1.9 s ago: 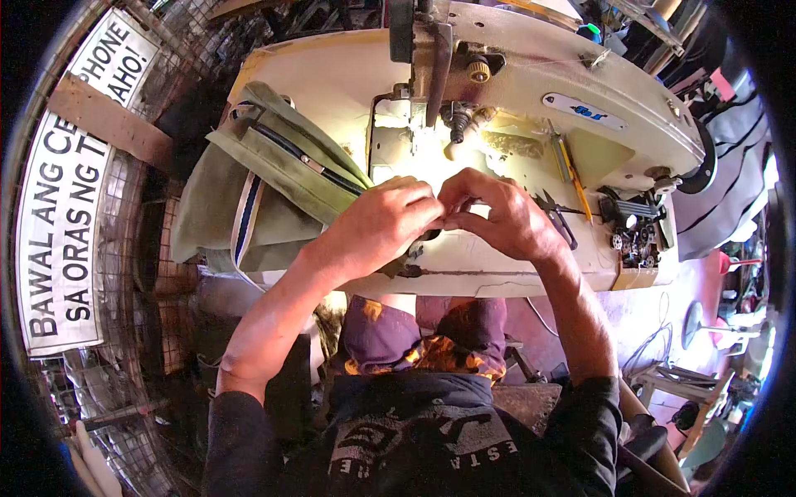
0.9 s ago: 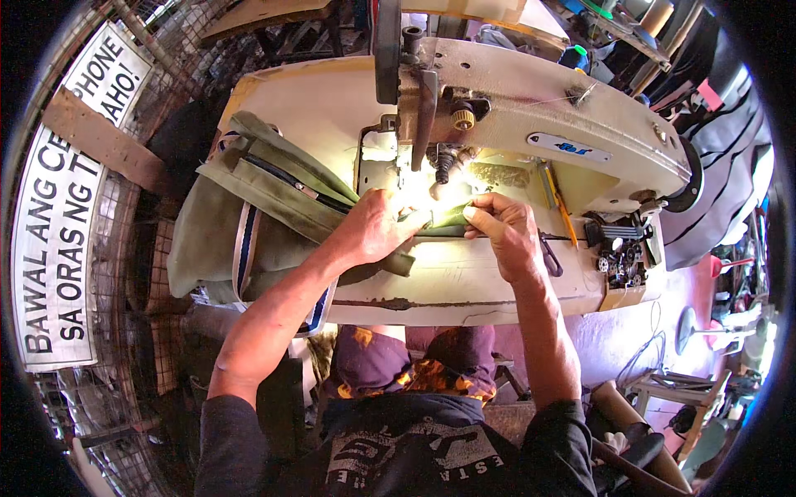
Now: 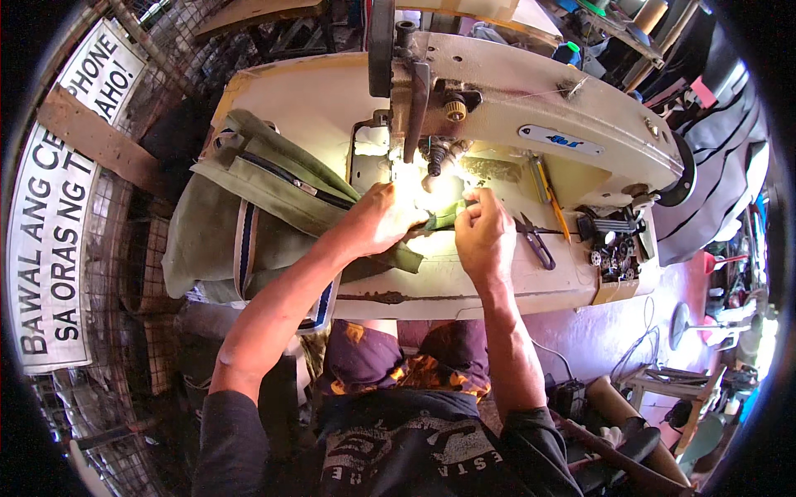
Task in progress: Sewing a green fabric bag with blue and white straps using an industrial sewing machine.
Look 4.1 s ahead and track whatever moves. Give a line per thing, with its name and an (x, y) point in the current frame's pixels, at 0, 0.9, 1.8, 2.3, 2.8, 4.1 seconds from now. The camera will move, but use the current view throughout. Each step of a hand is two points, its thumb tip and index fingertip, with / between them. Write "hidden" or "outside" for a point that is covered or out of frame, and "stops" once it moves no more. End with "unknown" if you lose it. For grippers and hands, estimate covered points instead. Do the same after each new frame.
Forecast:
left hand: (425, 216)/(424, 211) (429, 229)/(432, 212) (434, 221)/(431, 205) (429, 226)/(443, 207) (427, 225)/(441, 200) (429, 219)/(446, 197)
right hand: (471, 210)/(469, 199) (461, 223)/(467, 219) (460, 223)/(465, 222) (459, 224)/(465, 217) (460, 224)/(465, 211) (471, 206)/(474, 192)

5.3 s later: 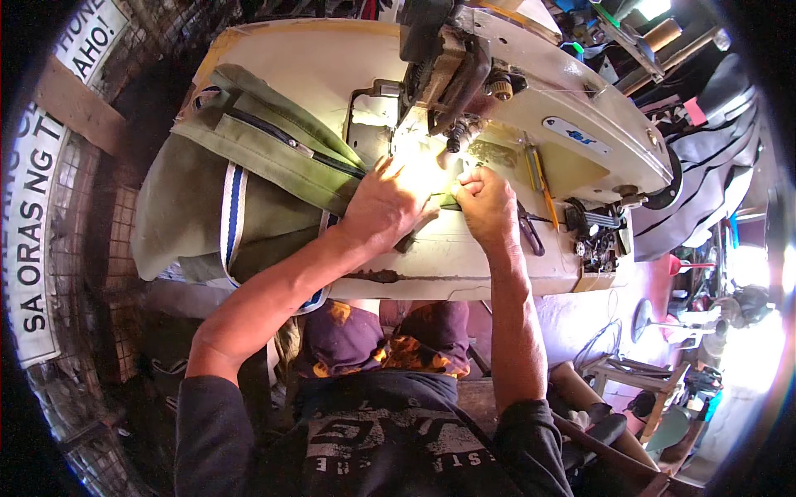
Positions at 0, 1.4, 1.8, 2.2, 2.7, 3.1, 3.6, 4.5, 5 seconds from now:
left hand: (433, 205)/(432, 183) (428, 203)/(432, 197) (421, 202)/(436, 188) (422, 208)/(436, 166) (408, 203)/(416, 166) (408, 195)/(414, 179) (429, 179)/(429, 172) (430, 186)/(424, 179) (423, 187)/(429, 179)
right hand: (456, 187)/(463, 185) (465, 193)/(465, 185) (454, 188)/(460, 185) (440, 194)/(443, 187) (439, 195)/(442, 188) (430, 201)/(428, 183) (434, 191)/(443, 165) (439, 198)/(454, 181) (430, 204)/(443, 188)

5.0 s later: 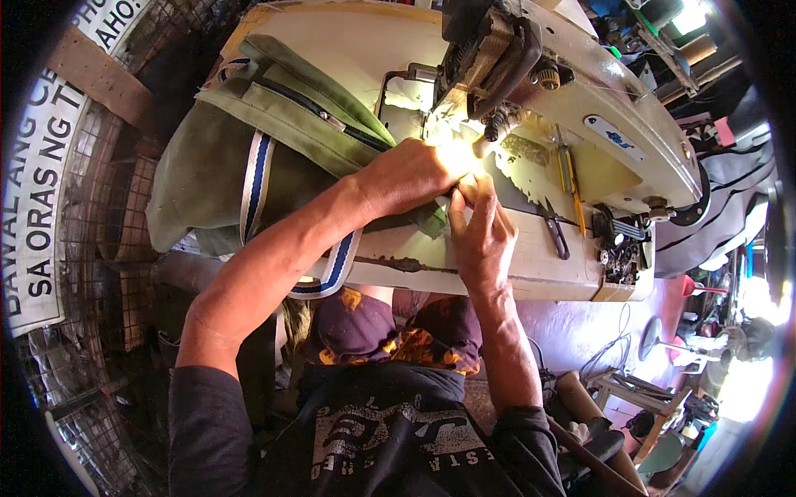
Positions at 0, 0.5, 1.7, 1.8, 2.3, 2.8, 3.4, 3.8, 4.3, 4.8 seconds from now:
green zippered fabric bag with blue and white straps: (282, 150) (281, 150) (286, 149) (286, 148) (262, 157) (260, 125) (259, 134) stops
left hand: (452, 176)/(459, 168) (445, 171)/(449, 169) (467, 177)/(461, 167) (471, 176)/(464, 162) (423, 196)/(429, 178) (414, 174)/(432, 157) (404, 175)/(417, 163) (404, 173)/(413, 157) (413, 206)/(406, 174) (418, 213)/(408, 180)
right hand: (459, 195)/(474, 178) (461, 227)/(461, 191) (475, 184)/(477, 171) (468, 183)/(468, 170) (448, 193)/(457, 174) (446, 180)/(437, 167) (425, 185)/(438, 170) (425, 181)/(434, 166) (431, 177)/(433, 163) (440, 170)/(440, 154)

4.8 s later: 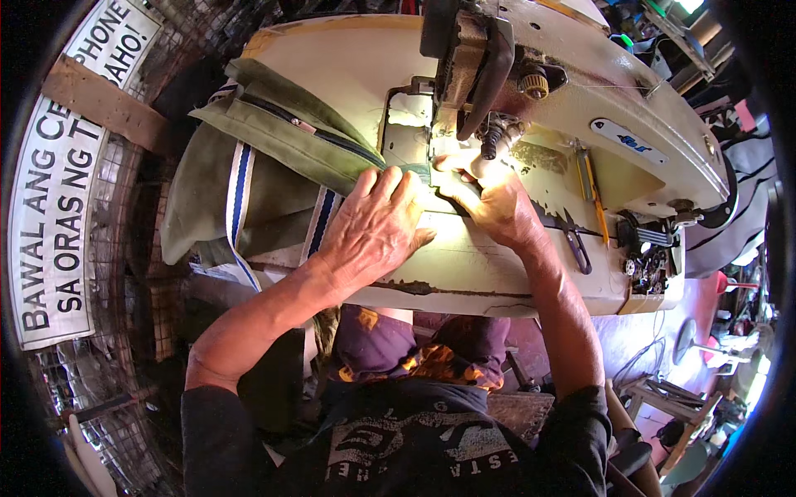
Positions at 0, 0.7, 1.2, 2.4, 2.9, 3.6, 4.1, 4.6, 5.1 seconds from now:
left hand: (429, 232)/(417, 200) (429, 232)/(419, 195) (420, 180)/(421, 171) (426, 185)/(420, 174) (431, 184)/(432, 173) (434, 182)/(430, 168) (431, 167)/(437, 162) (430, 167)/(430, 162) (423, 162)/(432, 160)
right hand: (450, 187)/(449, 170) (447, 196)/(440, 179) (452, 197)/(442, 181) (445, 189)/(451, 184) (444, 195)/(453, 167) (449, 189)/(453, 171) (447, 190)/(462, 189) (448, 188)/(457, 177) (452, 199)/(450, 170)

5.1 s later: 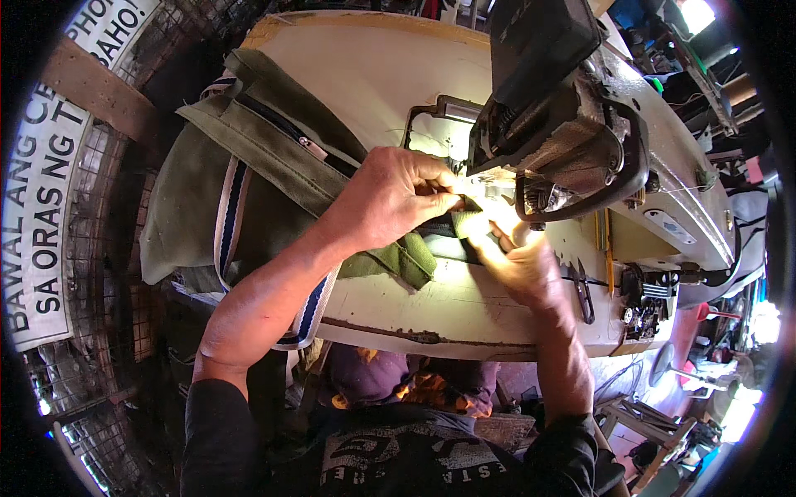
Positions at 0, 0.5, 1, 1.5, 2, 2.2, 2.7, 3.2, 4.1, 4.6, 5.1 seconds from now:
left hand: (444, 198)/(454, 197) (449, 200)/(448, 198) (452, 215)/(456, 201) (453, 210)/(458, 200) (451, 232)/(463, 186) (450, 229)/(456, 193) (466, 238)/(455, 212) (460, 237)/(455, 214) (452, 234)/(446, 219) (456, 237)/(464, 208) (463, 220)/(441, 211)
right hand: (469, 241)/(471, 208) (469, 223)/(473, 196) (468, 229)/(464, 222) (462, 226)/(476, 243) (472, 227)/(470, 218) (471, 227)/(472, 214) (482, 225)/(481, 217) (471, 233)/(471, 224) (457, 246)/(468, 220) (457, 242)/(463, 219) (474, 238)/(470, 232)

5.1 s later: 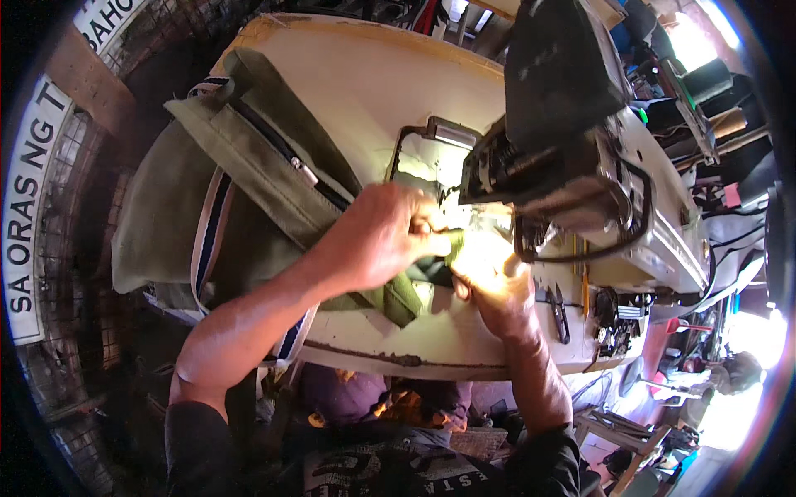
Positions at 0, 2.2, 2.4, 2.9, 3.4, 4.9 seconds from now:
green zippered fabric bag with blue and white straps: (244, 193) (248, 199) (247, 195) (248, 192) (248, 189) (243, 172)
left hand: (450, 246)/(427, 235) (437, 232)/(432, 224) (419, 258)/(437, 238) (417, 281)/(434, 251) (415, 280)/(436, 254) (410, 240)/(443, 222)
right hand: (459, 263)/(454, 257) (456, 273)/(440, 255) (461, 285)/(442, 260) (456, 299)/(446, 264) (458, 293)/(453, 260) (466, 255)/(477, 251)

